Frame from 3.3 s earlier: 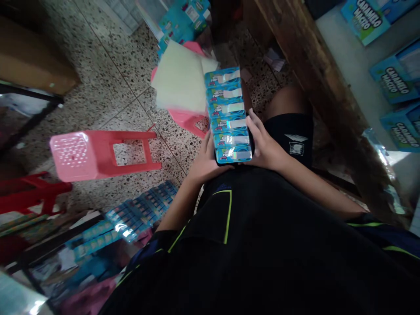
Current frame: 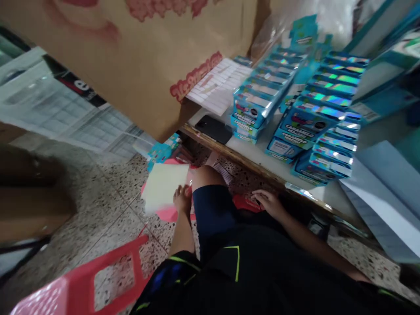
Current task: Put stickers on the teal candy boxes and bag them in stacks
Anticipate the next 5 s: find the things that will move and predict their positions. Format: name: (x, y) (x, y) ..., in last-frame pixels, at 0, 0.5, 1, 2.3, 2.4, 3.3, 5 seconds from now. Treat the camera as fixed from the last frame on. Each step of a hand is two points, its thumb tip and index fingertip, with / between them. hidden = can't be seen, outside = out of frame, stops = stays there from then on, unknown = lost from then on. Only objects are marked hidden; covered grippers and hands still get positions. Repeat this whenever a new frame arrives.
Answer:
clear plastic bag: hidden (154, 198) (139, 187) (214, 192) (217, 192) (241, 182) (231, 189)
left hand: (189, 190)/(187, 186) (167, 188)/(168, 191) (157, 189)/(160, 189) (219, 191)/(219, 197) (221, 191)/(221, 197) (242, 193)/(246, 184) (238, 200)/(236, 198)
right hand: (253, 193)/(251, 194) (247, 188)/(246, 192) (245, 196)/(243, 197) (220, 209)/(215, 184) (220, 205)/(215, 184) (242, 184)/(239, 183) unknown

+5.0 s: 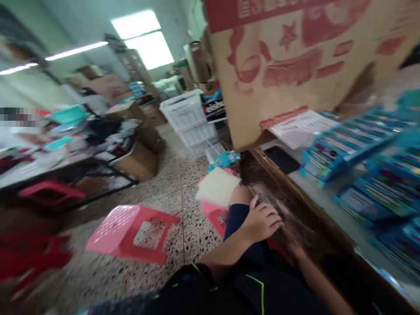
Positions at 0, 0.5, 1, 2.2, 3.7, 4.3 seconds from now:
stack of teal candy boxes: (388, 182) (388, 182) (388, 182) (388, 182) outside outside
clear plastic bag: (279, 212) (263, 213) (272, 213) (296, 218) (271, 208) (277, 210)
left hand: (283, 226)/(281, 224) (293, 254)/(287, 248) (276, 225)/(276, 220) (284, 214)/(295, 218) (251, 187)/(257, 191) (255, 190)/(262, 194)

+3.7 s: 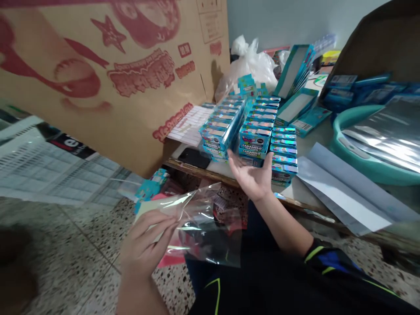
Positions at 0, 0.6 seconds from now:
right hand: (269, 152)/(235, 151) (270, 142)/(244, 137)

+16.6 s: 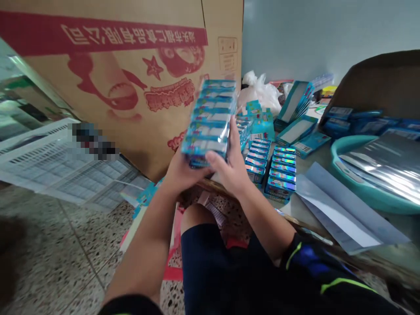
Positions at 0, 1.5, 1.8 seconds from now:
stack of teal candy boxes: (211, 122) (236, 118) (236, 118)
clear plastic bag: (213, 120) (236, 118) (236, 118)
left hand: (219, 168)/(206, 144) (173, 232)/(167, 231) (177, 242)/(169, 239)
right hand: (204, 146)/(238, 110) (220, 220)/(213, 213) (223, 245)/(220, 248)

